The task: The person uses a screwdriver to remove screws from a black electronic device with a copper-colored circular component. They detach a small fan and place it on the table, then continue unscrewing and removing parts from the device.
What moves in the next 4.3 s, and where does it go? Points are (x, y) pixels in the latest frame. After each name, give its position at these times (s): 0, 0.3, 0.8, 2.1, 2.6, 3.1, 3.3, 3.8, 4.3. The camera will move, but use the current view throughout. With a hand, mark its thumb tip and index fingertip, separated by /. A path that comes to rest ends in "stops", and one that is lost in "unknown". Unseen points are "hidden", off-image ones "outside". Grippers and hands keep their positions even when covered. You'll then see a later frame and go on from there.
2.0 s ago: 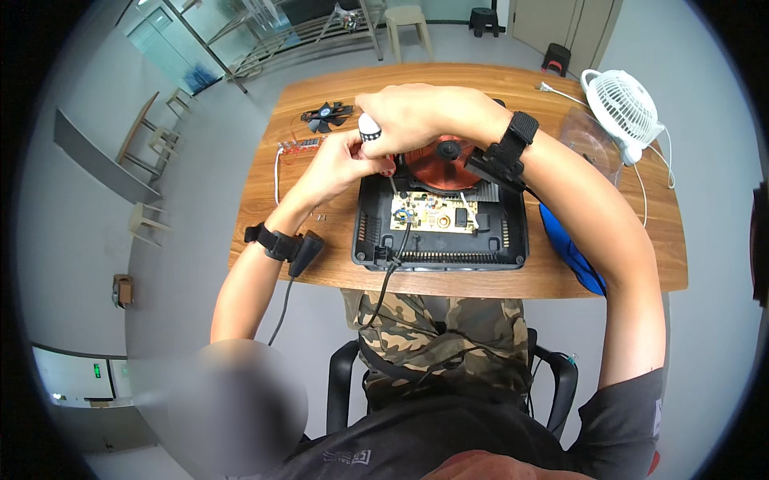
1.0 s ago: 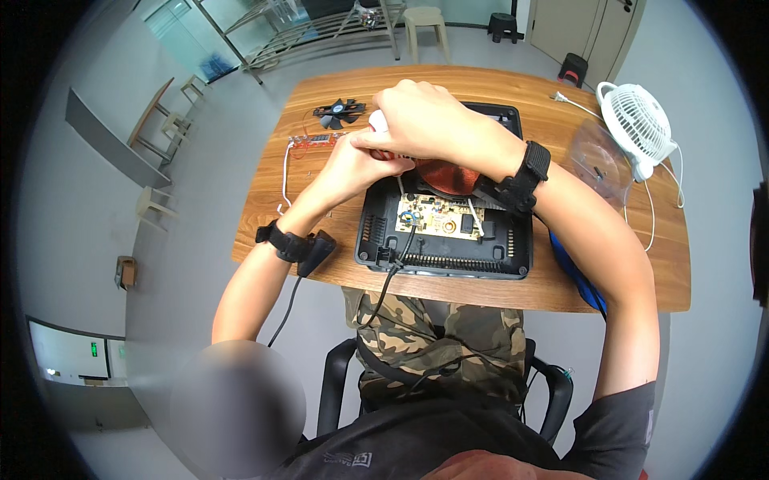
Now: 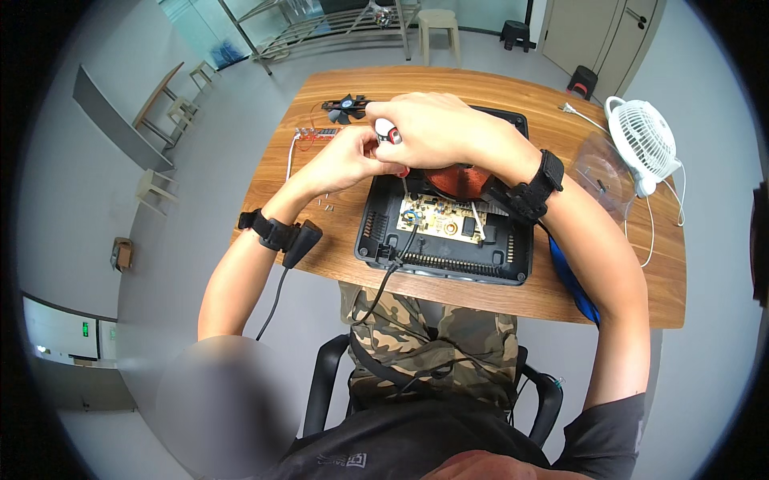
red and white screwdriver: (393, 146) (388, 143) (389, 141) (400, 148) (384, 135) (360, 126) (366, 116) (389, 153) (388, 179)
small metal screw: hidden hidden hidden (406, 190) (395, 178) (370, 179) hidden hidden hidden
left hand: (400, 171)/(398, 156) (406, 168)/(400, 145) (408, 170)/(401, 148) (394, 194)/(397, 182) (389, 184)/(387, 178) (363, 181)/(359, 175) (347, 181)/(345, 179) (349, 183)/(346, 185) (370, 175)/(374, 168)
right hand: (381, 150)/(386, 127) (375, 149)/(392, 123) (380, 148)/(393, 119) (384, 128)/(410, 114) (363, 115)/(392, 97) (338, 105)/(370, 88) (341, 94)/(374, 79) (369, 138)/(393, 119) (369, 174)/(387, 151)

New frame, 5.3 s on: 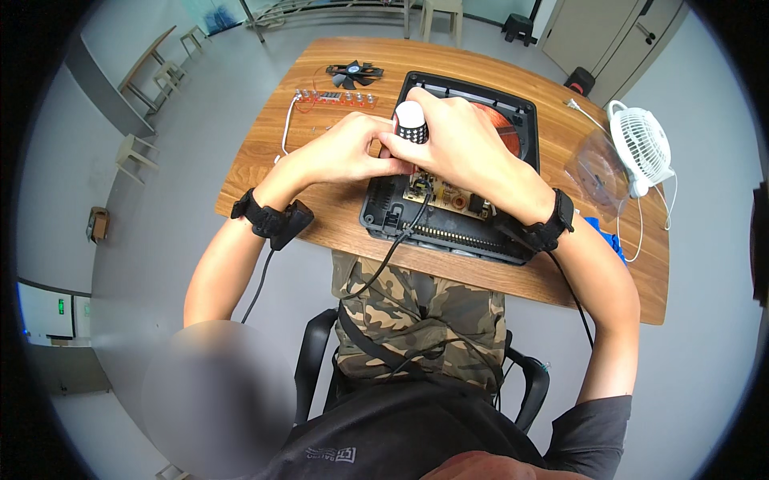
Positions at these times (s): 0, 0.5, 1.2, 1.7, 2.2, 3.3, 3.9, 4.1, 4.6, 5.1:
red and white screwdriver: (411, 137) (413, 137) (417, 136) (417, 138) (412, 135) (401, 157) hidden hidden hidden hidden
left hand: (408, 173)/(397, 158) (407, 173)/(396, 161) (408, 175)/(396, 158) (407, 179)/(393, 161) (406, 175)/(399, 155) (404, 167)/(405, 153) (388, 161)/(383, 149) (381, 164)/(374, 136) (378, 164)/(372, 129) (379, 159)/(378, 137)
right hand: (392, 136)/(415, 119) (391, 139)/(414, 122) (392, 142)/(413, 114) (391, 147)/(413, 121) (389, 150)/(416, 128) (403, 129)/(409, 121) (386, 150)/(380, 126) (400, 148)/(397, 130) stops

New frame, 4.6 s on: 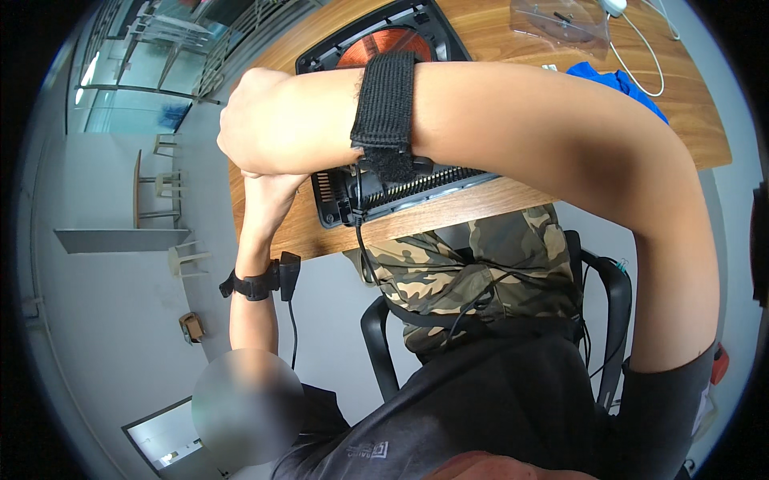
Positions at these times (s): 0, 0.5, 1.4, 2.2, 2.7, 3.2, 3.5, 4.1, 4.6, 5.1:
red and white screwdriver: hidden hidden hidden (267, 163) (259, 152) (260, 158) (255, 156) (247, 163) (211, 176) (223, 163)
small metal screw: hidden hidden hidden hidden hidden hidden hidden (331, 174) (292, 190) hidden
left hand: (311, 166)/(291, 138) (305, 163)/(295, 145) (310, 168)/(307, 150) (328, 168)/(320, 146) (322, 154)/(310, 144) (320, 154)/(303, 143) (320, 157)/(303, 145) (328, 182)/(324, 170) (289, 190)/(289, 188) (307, 175)/(306, 174)
right hand: (275, 154)/(277, 133) (271, 160)/(272, 143) (273, 161)/(275, 143) (275, 167)/(264, 130) (262, 158)/(259, 122) (264, 166)/(256, 128) (258, 167)/(250, 125) (227, 162)/(229, 121) (204, 175)/(204, 140) (225, 164)/(227, 126)

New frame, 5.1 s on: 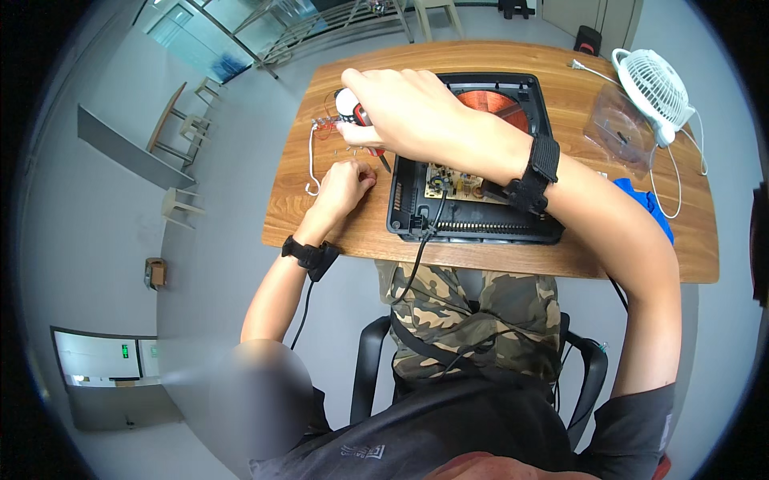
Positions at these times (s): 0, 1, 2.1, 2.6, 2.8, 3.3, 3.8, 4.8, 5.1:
red and white screwdriver: (364, 127) (347, 154) (373, 161) (368, 187) stops
round copper coil: (493, 109) (493, 109) (493, 109) (493, 109) (493, 109) (483, 122) (480, 121) (473, 140) (475, 142)
left hand: (372, 180)/(370, 178) (358, 153)/(348, 153) (385, 159)/(363, 164) (399, 124)/(384, 125) (436, 120)/(425, 117) (445, 117)/(430, 118) (434, 109)/(424, 107) (429, 126)/(425, 139) (423, 128)/(420, 137)
right hand: (346, 129)/(363, 99) (364, 140)/(384, 104) (534, 172)/(533, 120) (523, 167)/(526, 110) (523, 167)/(524, 104) (513, 168)/(513, 103) (506, 176)/(506, 97) (504, 128)/(510, 128) (507, 125)/(514, 131)

